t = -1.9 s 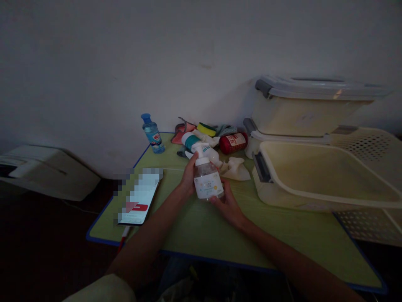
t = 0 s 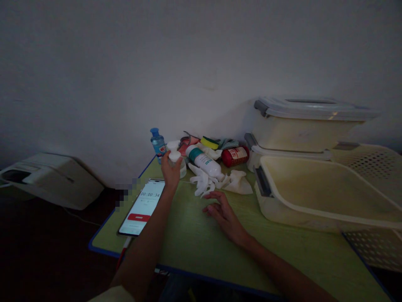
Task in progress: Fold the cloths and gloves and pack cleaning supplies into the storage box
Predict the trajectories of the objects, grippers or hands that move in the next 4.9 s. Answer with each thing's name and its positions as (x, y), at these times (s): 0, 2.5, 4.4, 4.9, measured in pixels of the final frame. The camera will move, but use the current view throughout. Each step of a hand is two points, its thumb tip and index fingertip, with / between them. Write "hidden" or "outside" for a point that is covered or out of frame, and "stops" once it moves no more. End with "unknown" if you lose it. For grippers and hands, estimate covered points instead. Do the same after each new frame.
white bottle with teal label: (203, 161) (207, 187) (211, 196) (207, 188)
left hand: (180, 157)/(171, 151) (204, 159)/(204, 163) (195, 162)/(208, 169) unknown
right hand: (209, 205)/(209, 196) (224, 216)/(210, 190) (216, 204)/(212, 188) (209, 225)/(222, 185)

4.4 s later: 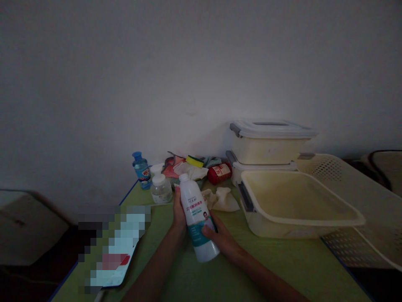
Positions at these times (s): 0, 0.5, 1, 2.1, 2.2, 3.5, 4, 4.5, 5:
white bottle with teal label: (198, 220) (193, 211) (219, 182) (278, 190) (277, 191) (271, 208) (272, 207) (276, 206) (282, 211)
right hand: (203, 228)/(198, 211) (197, 255)/(208, 206) (235, 215)/(236, 170) (303, 203)/(288, 183) (303, 205)/(287, 185) (295, 223)/(277, 202) (297, 223)/(277, 201) (298, 216)/(274, 197) (273, 194)/(260, 188)

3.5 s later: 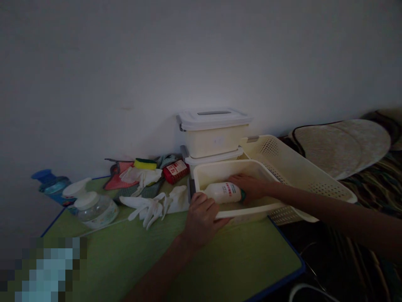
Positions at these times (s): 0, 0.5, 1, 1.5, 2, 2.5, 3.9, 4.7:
white spray trigger with tube: (148, 211) (148, 211) (148, 211) (148, 211) (148, 211) (149, 208) (150, 207) (110, 187)
left hand: (234, 212)/(218, 216) (234, 212)/(217, 215) (224, 216)/(219, 205) (172, 221)/(176, 213) (145, 222)/(149, 220) (129, 220)/(134, 206) (86, 217)/(96, 207) (129, 201)/(130, 196)
right hand: (242, 202)/(229, 187) (244, 202)/(229, 185) (244, 196)/(225, 183) (185, 200)/(180, 192) (152, 215)/(139, 216) (160, 211)/(148, 203) (153, 216)/(142, 209) (128, 238)/(134, 230)

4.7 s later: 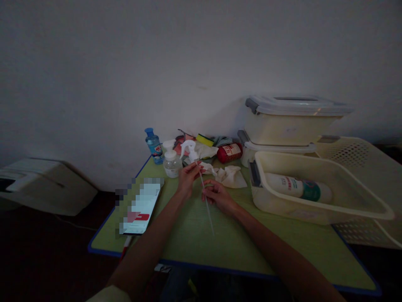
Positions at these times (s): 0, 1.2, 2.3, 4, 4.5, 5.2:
white spray trigger with tube: (189, 151) (182, 154) (241, 146) (273, 166) stops
left hand: (203, 165)/(201, 162) (169, 152)/(184, 152) (235, 154)/(238, 132) (269, 163)/(269, 163) (273, 161)/(273, 163) (270, 165)/(272, 162)
right hand: (201, 190)/(202, 187) (202, 191)/(202, 192) (311, 166)/(311, 173) (319, 175)/(312, 177) (313, 182)/(305, 181) (319, 174)/(311, 175)

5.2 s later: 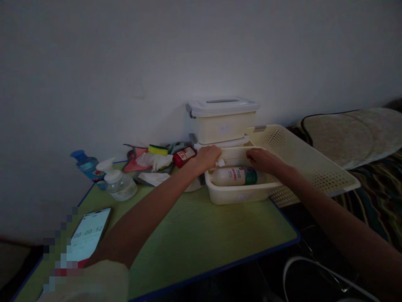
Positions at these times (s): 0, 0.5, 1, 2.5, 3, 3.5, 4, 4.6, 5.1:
white glove: (154, 179) (154, 179) (154, 179) (154, 179) (154, 179) (143, 181) (148, 188) (123, 182) (127, 184)
cream glove: (194, 185) (194, 185) (194, 185) (194, 185) (194, 185) (183, 179) (179, 190) (179, 185) (171, 191)
right hand: (252, 159)/(248, 160) (253, 162)/(250, 165) (251, 165)/(247, 166) (252, 152)/(249, 155) (241, 150)/(234, 152) (180, 196)/(177, 183) (184, 195)/(180, 197) (182, 190)/(178, 189) (179, 200)/(168, 189)

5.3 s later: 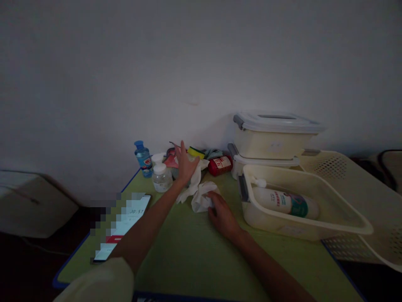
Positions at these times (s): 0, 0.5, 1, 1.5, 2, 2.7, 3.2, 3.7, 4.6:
cream glove: (203, 197) (205, 197) (204, 199) (207, 186) stops
yellow and green sponge: (196, 153) (198, 159) (205, 173) (202, 196) (210, 209) (205, 200) (207, 203) (204, 203) (207, 196)
left hand: (197, 157)/(182, 141) (200, 167)/(200, 159) (205, 180)/(193, 160) (203, 204)/(194, 184) (209, 215)/(206, 198) (200, 194)/(193, 200) (198, 191)/(195, 199) (197, 191)/(193, 197) (200, 195)/(199, 186)
right hand: (213, 209)/(204, 195) (212, 209)/(203, 196) (211, 209)/(203, 196) (213, 202)/(211, 196) (218, 199)/(213, 202) (202, 215)/(209, 190) (205, 211)/(209, 193) (204, 212)/(206, 191) (207, 208)/(213, 188)

